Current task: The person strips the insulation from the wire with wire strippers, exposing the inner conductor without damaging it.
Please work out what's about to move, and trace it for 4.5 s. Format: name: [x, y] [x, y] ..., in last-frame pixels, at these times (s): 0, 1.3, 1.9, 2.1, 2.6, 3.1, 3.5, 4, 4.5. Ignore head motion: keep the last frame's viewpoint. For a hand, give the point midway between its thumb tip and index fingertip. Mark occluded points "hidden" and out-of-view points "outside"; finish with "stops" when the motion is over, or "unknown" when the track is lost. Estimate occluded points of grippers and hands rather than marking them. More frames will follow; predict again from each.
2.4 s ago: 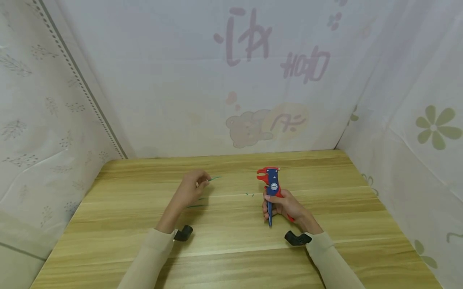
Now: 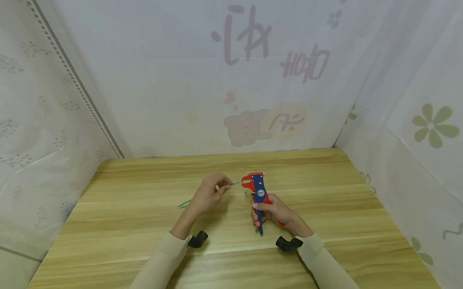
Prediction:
red and blue wire stripper: [260, 193] [260, 195] [260, 194] [261, 193] [267, 188] [277, 186] [280, 187] [282, 190] [283, 191]
short green wire: [234, 185] [235, 186] [233, 185] [232, 184] [220, 185] [204, 185] [198, 187] [194, 191] [195, 191]
left hand: [226, 188] [227, 189] [225, 190] [223, 189] [212, 189] [196, 189] [189, 192] [184, 195] [185, 195]
right hand: [248, 208] [248, 209] [246, 207] [246, 205] [251, 201] [264, 198] [269, 196] [272, 195] [277, 199]

